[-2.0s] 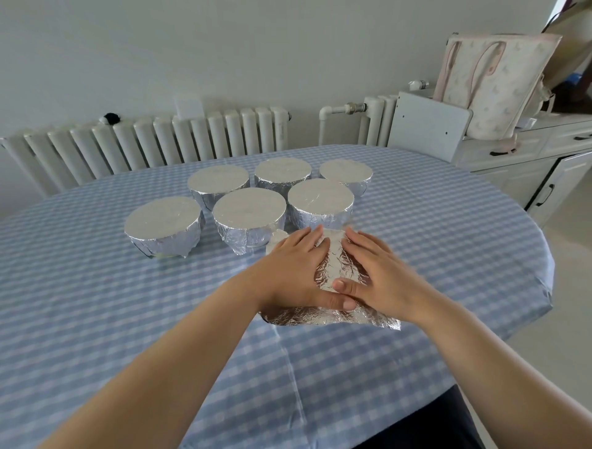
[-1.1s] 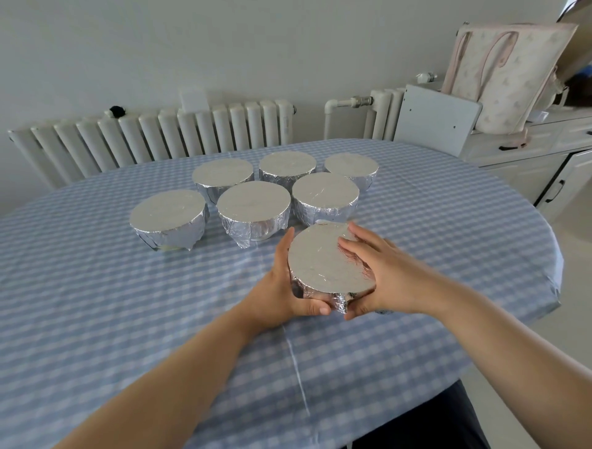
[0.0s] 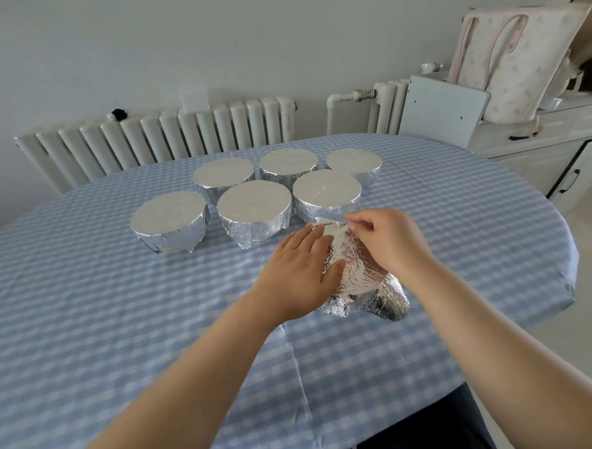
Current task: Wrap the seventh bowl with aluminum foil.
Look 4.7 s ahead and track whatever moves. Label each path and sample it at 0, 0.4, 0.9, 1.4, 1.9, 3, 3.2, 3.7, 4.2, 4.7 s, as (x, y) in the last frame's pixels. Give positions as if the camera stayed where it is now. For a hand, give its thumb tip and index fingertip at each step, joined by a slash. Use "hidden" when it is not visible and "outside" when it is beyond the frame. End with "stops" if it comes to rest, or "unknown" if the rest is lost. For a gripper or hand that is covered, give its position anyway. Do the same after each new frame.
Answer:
left hand: (341, 260)/(326, 237) (341, 259)/(328, 229) (361, 283)/(332, 229) (363, 301)/(337, 230) stops
right hand: (349, 221)/(345, 214) (352, 223)/(348, 221) (354, 221)/(351, 226) (353, 223)/(352, 237) (369, 218)/(351, 237) (365, 254)/(366, 242) (368, 253)/(369, 243) (385, 226)/(380, 259) (382, 243)/(373, 262) (379, 255)/(378, 251)

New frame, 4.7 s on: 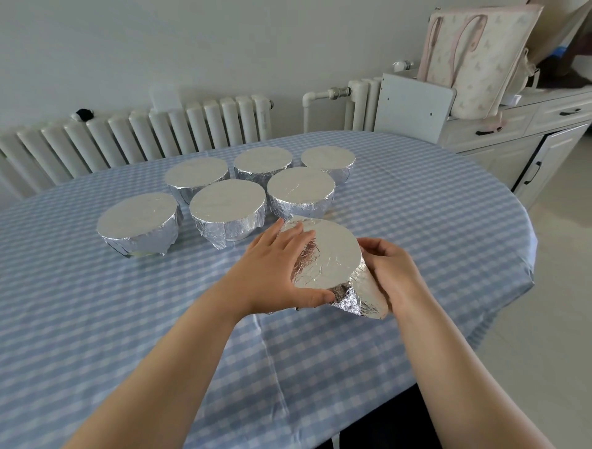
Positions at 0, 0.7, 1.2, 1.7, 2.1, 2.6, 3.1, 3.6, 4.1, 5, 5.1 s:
foil-covered bowl: (318, 262) (318, 261) (317, 261) (312, 262) (312, 263) (314, 263) (314, 263) (313, 263) (311, 263) (305, 263) (305, 263)
left hand: (334, 297)/(313, 225) (334, 295)/(313, 225) (345, 288)/(309, 224) (329, 276)/(286, 223) (333, 278)/(286, 223) (332, 278)/(296, 225) (334, 279)/(295, 226) (334, 279)/(316, 235) (318, 285)/(284, 222) (325, 284)/(278, 224) (326, 285)/(279, 225)
right hand: (352, 249)/(351, 245) (359, 237)/(353, 251) (349, 245)/(353, 241) (351, 236)/(345, 252) (357, 234)/(354, 259) (354, 240)/(348, 244) (345, 247)/(345, 246) (359, 224)/(355, 253) (356, 237)/(362, 264) (350, 240)/(341, 266) (352, 240)/(341, 268)

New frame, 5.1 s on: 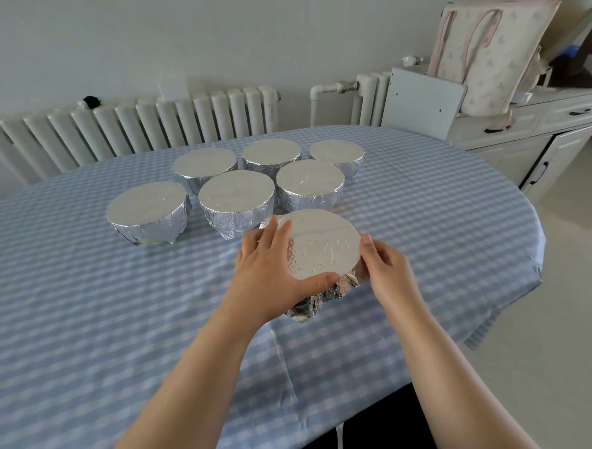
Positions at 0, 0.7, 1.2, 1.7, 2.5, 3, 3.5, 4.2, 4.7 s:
foil-covered bowl: (315, 255) (316, 255) (316, 254) (316, 255) (319, 254) (331, 254) stops
left hand: (338, 275)/(290, 216) (340, 277)/(293, 218) (336, 276)/(294, 219) (337, 275)/(291, 219) (343, 273)/(295, 218) (350, 266)/(303, 217) (337, 273)/(295, 217) (338, 276)/(299, 220) (343, 274)/(299, 229)
right hand: (363, 233)/(351, 260) (361, 239)/(354, 245) (357, 243)/(358, 242) (367, 251)/(352, 275) (358, 239)/(337, 253) (373, 241)/(363, 254) (380, 250)/(370, 274) (373, 255)/(372, 253) (387, 258)/(376, 251)

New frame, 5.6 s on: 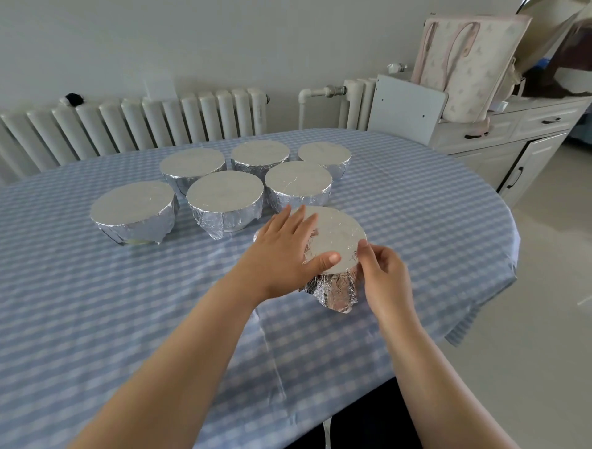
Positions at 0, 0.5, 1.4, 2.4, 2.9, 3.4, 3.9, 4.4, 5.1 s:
left hand: (340, 254)/(314, 209) (343, 272)/(302, 210) (343, 269)/(303, 208) (349, 264)/(299, 206) (335, 260)/(282, 218) (333, 259)/(283, 221) (333, 259)/(283, 220) (327, 227)/(292, 199) (328, 236)/(312, 220)
right hand: (362, 237)/(356, 251) (371, 239)/(363, 255) (365, 241)/(355, 249) (353, 245)/(360, 240) (361, 235)/(350, 248) (357, 235)/(346, 243) (352, 247)/(352, 240) (354, 240)/(353, 244) (352, 231)/(349, 232)

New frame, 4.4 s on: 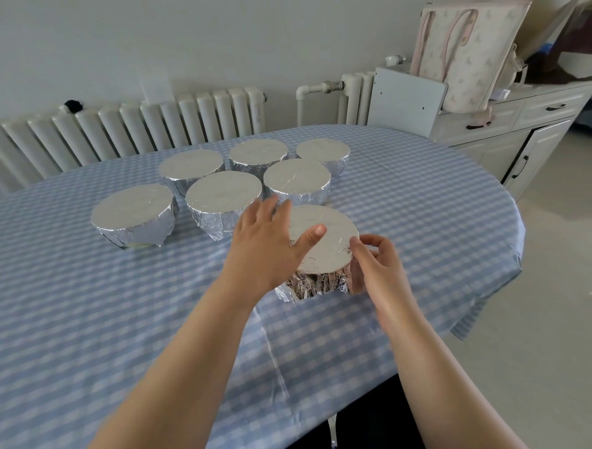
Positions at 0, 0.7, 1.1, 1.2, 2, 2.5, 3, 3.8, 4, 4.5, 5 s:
left hand: (324, 225)/(290, 197) (327, 233)/(310, 218) (324, 236)/(305, 215) (324, 237)/(305, 213) (325, 238)/(305, 214) (324, 236)/(305, 213) (325, 238)/(304, 212) (325, 237)/(303, 212) (330, 233)/(303, 216) (338, 234)/(293, 215) (334, 276)/(288, 210)
right hand: (353, 236)/(353, 240) (350, 227)/(348, 229) (355, 227)/(350, 250) (355, 226)/(347, 253) (348, 234)/(342, 240) (346, 237)/(345, 242) (361, 236)/(355, 267) (355, 244)/(334, 265) (357, 242)/(333, 256) (359, 230)/(346, 245) (359, 233)/(349, 250)

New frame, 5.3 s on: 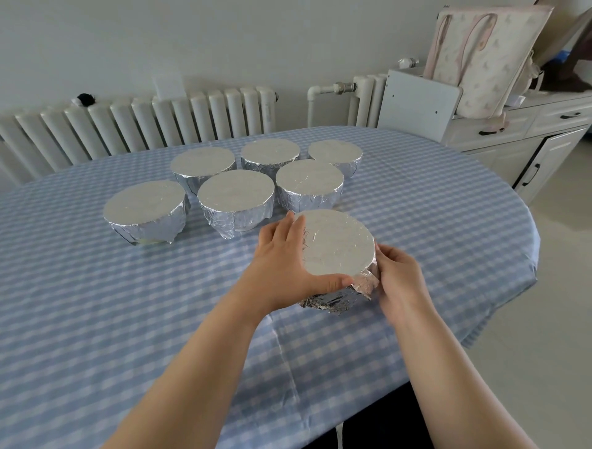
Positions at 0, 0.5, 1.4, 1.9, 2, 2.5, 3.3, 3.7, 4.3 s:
left hand: (350, 280)/(304, 210) (351, 280)/(304, 209) (352, 280)/(306, 211) (370, 267)/(303, 218) (366, 265)/(301, 218) (354, 282)/(295, 215) (364, 276)/(304, 214) (368, 280)/(303, 214) (367, 272)/(300, 217)
right hand: (365, 245)/(360, 250) (364, 258)/(366, 249) (368, 263)/(363, 257) (383, 230)/(358, 253) (379, 226)/(357, 250) (375, 237)/(370, 254) (370, 251)/(369, 244) (377, 247)/(377, 240) (384, 238)/(375, 251)

